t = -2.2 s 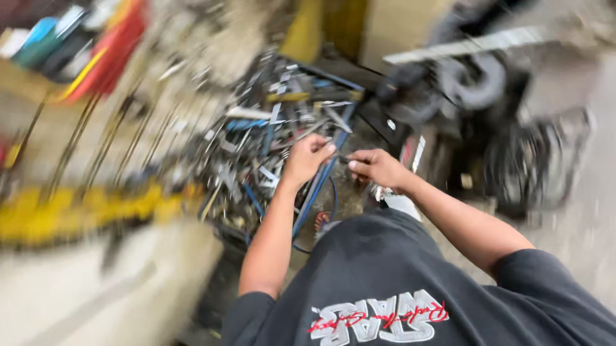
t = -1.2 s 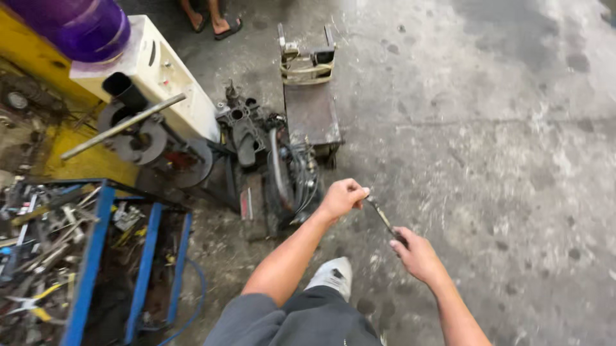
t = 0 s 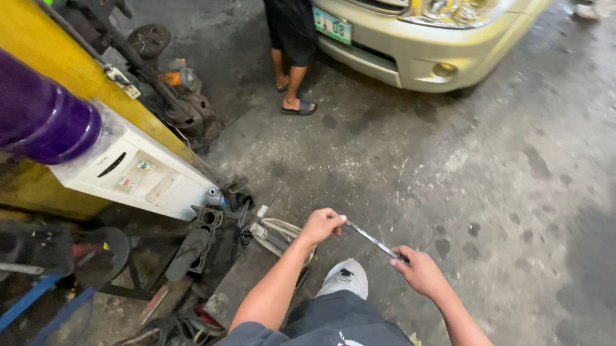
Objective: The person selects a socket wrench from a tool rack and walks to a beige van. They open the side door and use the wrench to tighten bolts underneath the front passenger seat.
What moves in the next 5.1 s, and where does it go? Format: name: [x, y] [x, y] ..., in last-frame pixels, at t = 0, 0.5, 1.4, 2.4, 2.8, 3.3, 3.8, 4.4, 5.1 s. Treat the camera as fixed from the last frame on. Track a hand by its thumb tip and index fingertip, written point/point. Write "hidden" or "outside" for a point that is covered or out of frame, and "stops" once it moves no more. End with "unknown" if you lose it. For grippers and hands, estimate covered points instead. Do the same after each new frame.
metal socket wrench: [373, 240] [333, 104] outside outside outside outside outside outside outside
left hand: [343, 219]/[340, 226] [302, 103]/[304, 110] [205, 3]/[208, 7] outside outside outside outside outside outside
right hand: [393, 263]/[393, 252] [348, 105]/[344, 99] outside outside outside outside outside outside outside

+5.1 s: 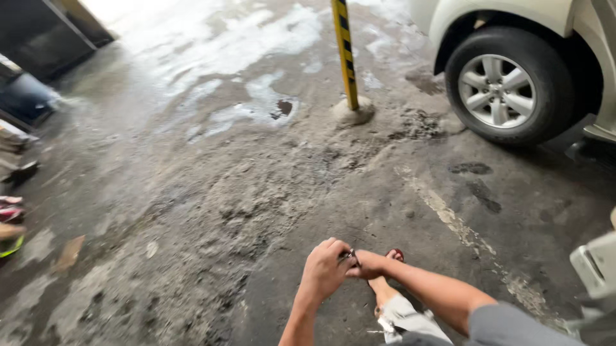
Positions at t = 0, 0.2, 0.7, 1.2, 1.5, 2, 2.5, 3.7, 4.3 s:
metal socket wrench: [351, 256] [366, 205] [471, 101] outside outside outside outside outside outside
left hand: [351, 261]/[345, 254] [370, 192]/[369, 185] [453, 88]/[451, 86] outside outside outside outside outside outside
right hand: [348, 278]/[346, 275] [360, 213]/[355, 210] [475, 113]/[471, 117] outside outside outside outside outside outside

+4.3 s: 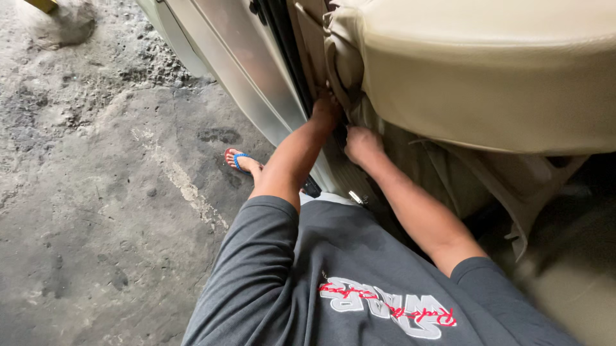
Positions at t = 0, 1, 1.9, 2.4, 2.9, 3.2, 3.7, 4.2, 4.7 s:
metal socket wrench: [347, 127] [342, 133] [339, 138] [337, 140] [333, 140] [339, 140] [345, 127] [352, 114] [353, 122]
left hand: [339, 108]/[342, 95] [345, 94]/[343, 78] [324, 122]/[335, 104] [321, 129]/[332, 104] [322, 126]/[336, 103] [324, 122]/[337, 100] [319, 124]/[335, 99] [321, 125]/[341, 99] [321, 126]/[346, 100]
right hand: [351, 139]/[350, 133] [346, 147]/[347, 143] [339, 143]/[343, 135] [339, 146]/[342, 138] [338, 147]/[338, 142] [346, 153]/[346, 136] [349, 123]/[350, 125] [354, 127]/[349, 125] [350, 130]/[359, 129]

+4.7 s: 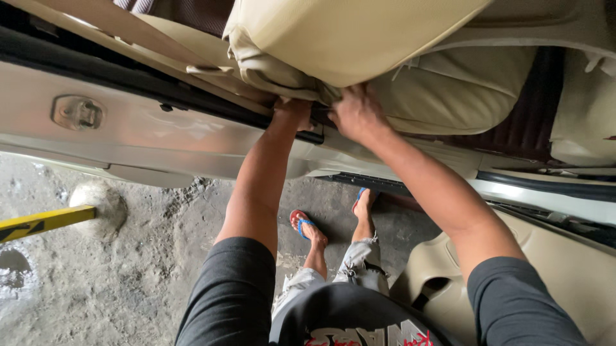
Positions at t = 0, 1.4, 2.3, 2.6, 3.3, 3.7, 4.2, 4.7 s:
metal socket wrench: [330, 104] hidden [325, 104] [330, 103] [329, 102] [328, 101] [331, 104] [343, 104]
left hand: [311, 130]/[311, 90] [319, 89]/[314, 72] [318, 77]/[310, 64] [318, 72]/[310, 59] [314, 73]/[305, 61] [318, 79]/[311, 66] [319, 84]/[313, 71] [319, 95]/[314, 82]
right hand: [331, 115]/[337, 107] [336, 105]/[335, 97] [330, 107]/[324, 99] [339, 108]/[327, 99] [325, 110]/[313, 100] [347, 106]/[337, 98] [338, 111]/[335, 96] [353, 113]/[339, 102]

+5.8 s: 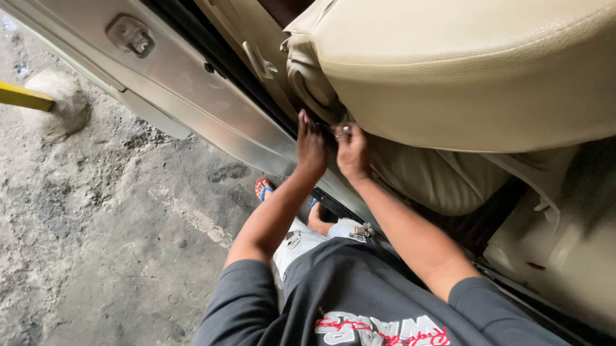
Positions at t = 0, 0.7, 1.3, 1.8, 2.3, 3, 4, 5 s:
metal socket wrench: [345, 131] [309, 98] [306, 99] [304, 103] [298, 100] [332, 127] hidden hidden
left hand: [323, 140]/[318, 120] [322, 124]/[330, 110] [326, 114]/[335, 107] [339, 127]/[342, 121] [332, 123]/[339, 117] [330, 125]/[341, 123] [334, 119]/[332, 108] [313, 128]/[311, 116]
right hand: [339, 126]/[338, 127] [298, 94]/[308, 95] [294, 97]/[305, 96] [293, 100]/[304, 100] [284, 100]/[292, 98] [330, 129]/[335, 129] [294, 98]/[301, 102] [340, 139]/[343, 136]

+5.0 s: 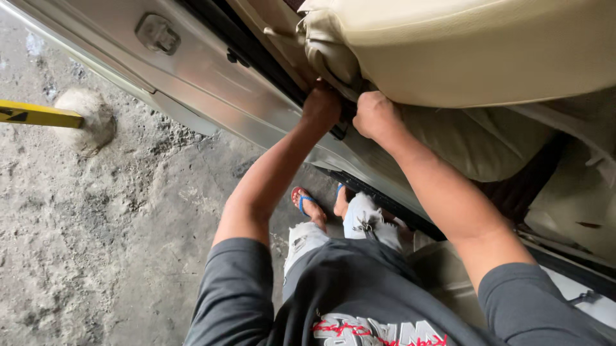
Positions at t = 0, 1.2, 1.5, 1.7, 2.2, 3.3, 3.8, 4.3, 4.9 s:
metal socket wrench: hidden [363, 139] [362, 125] [356, 118] hidden [351, 113] [362, 112] [376, 129] hidden
left hand: [334, 106]/[331, 95] [328, 129]/[327, 104] [327, 130]/[336, 100] [326, 130]/[336, 98] [323, 123]/[342, 88] [327, 129]/[346, 93] [328, 130]/[342, 92] [332, 127]/[348, 92] [331, 122]/[347, 89]
right hand: [365, 114]/[367, 110] [368, 152]/[370, 150] [371, 140]/[371, 140] [364, 132]/[366, 136] [338, 99]/[342, 97] [359, 128]/[361, 124] [364, 126]/[368, 130] [353, 128]/[354, 124] [339, 105]/[342, 107]

